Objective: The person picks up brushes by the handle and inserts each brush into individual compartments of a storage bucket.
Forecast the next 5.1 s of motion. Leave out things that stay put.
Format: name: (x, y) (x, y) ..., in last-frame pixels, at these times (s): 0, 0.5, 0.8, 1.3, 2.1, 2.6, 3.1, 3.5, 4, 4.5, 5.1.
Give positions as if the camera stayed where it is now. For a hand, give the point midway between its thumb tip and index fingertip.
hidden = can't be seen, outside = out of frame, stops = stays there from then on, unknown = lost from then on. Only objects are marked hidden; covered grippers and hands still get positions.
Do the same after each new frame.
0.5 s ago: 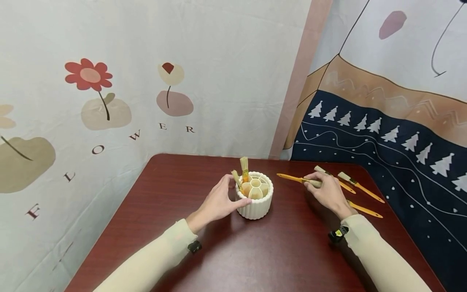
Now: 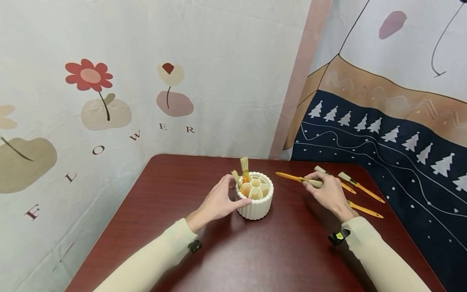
orange-handled paintbrush: (299, 179) (301, 179) (303, 178) (301, 178) (289, 178) (276, 177) (270, 178) (264, 182) (261, 188) (259, 188) (256, 192)
right hand: (299, 181) (299, 178) (299, 176) (298, 176) (286, 177) (273, 177) (267, 178) (261, 181) (257, 188) (255, 192) (253, 198)

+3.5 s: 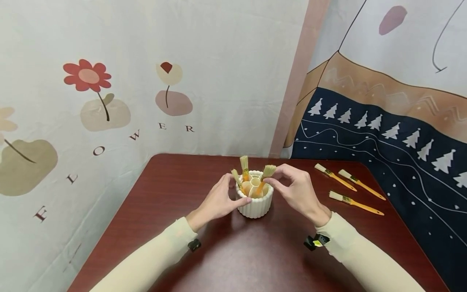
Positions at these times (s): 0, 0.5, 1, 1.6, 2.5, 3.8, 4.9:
orange-handled paintbrush: (263, 181) (260, 187) (258, 187) (256, 191) (252, 191) (243, 187) (243, 187)
right hand: (261, 180) (257, 187) (255, 191) (252, 197) (250, 195) (283, 191) (313, 190)

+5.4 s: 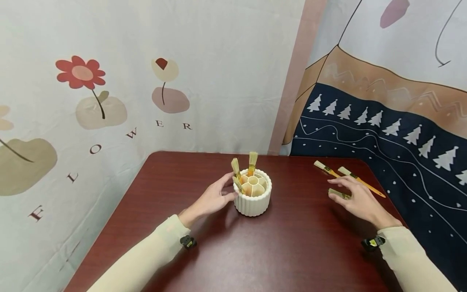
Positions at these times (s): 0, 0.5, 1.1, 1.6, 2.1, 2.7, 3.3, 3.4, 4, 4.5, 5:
orange-handled paintbrush: (349, 198) (349, 198) (353, 199) (348, 203) (341, 206) (329, 202) (319, 199) (318, 199) (307, 198) (300, 193) (295, 189)
left hand: (231, 183) (234, 191) stops
right hand: (324, 190) (335, 194) (344, 201) (341, 202) (333, 202) (321, 200) (314, 198) (313, 198) (304, 193) (299, 189) (294, 186)

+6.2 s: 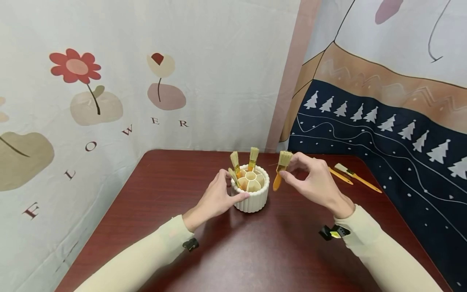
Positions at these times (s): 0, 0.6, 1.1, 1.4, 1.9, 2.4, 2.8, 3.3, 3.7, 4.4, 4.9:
orange-handled paintbrush: (281, 170) (270, 169) (264, 171) (261, 173) (258, 180) (258, 183) (256, 184) (255, 185) (253, 186) (242, 182) (242, 182)
right hand: (278, 172) (267, 171) (260, 172) (258, 174) (255, 184) (252, 189) (252, 190) (249, 190) (250, 190) (259, 187) (273, 183)

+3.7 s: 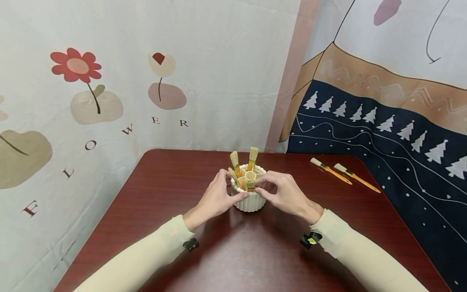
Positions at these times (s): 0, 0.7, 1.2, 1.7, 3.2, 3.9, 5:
orange-handled paintbrush: (251, 184) (236, 175) stops
left hand: (234, 187) (233, 187) (232, 185) (230, 179) (232, 190) (233, 188) (231, 186)
right hand: (249, 189) (258, 187) (272, 183) (283, 178) (306, 169) (316, 167) (319, 171)

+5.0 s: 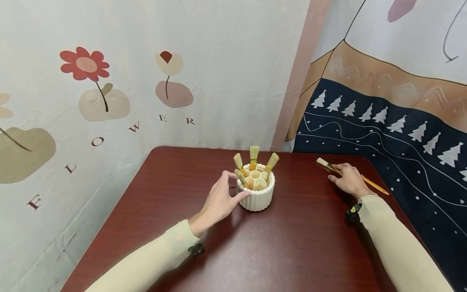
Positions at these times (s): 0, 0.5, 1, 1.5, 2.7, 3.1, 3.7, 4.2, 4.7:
orange-handled paintbrush: (337, 171) (337, 174) (336, 178) (336, 178) (334, 180) (331, 180) (326, 180) (317, 183) (310, 185)
right hand: (326, 172) (324, 174) (322, 177) (324, 177) (322, 178) (320, 177) (313, 179) (306, 182) (298, 184)

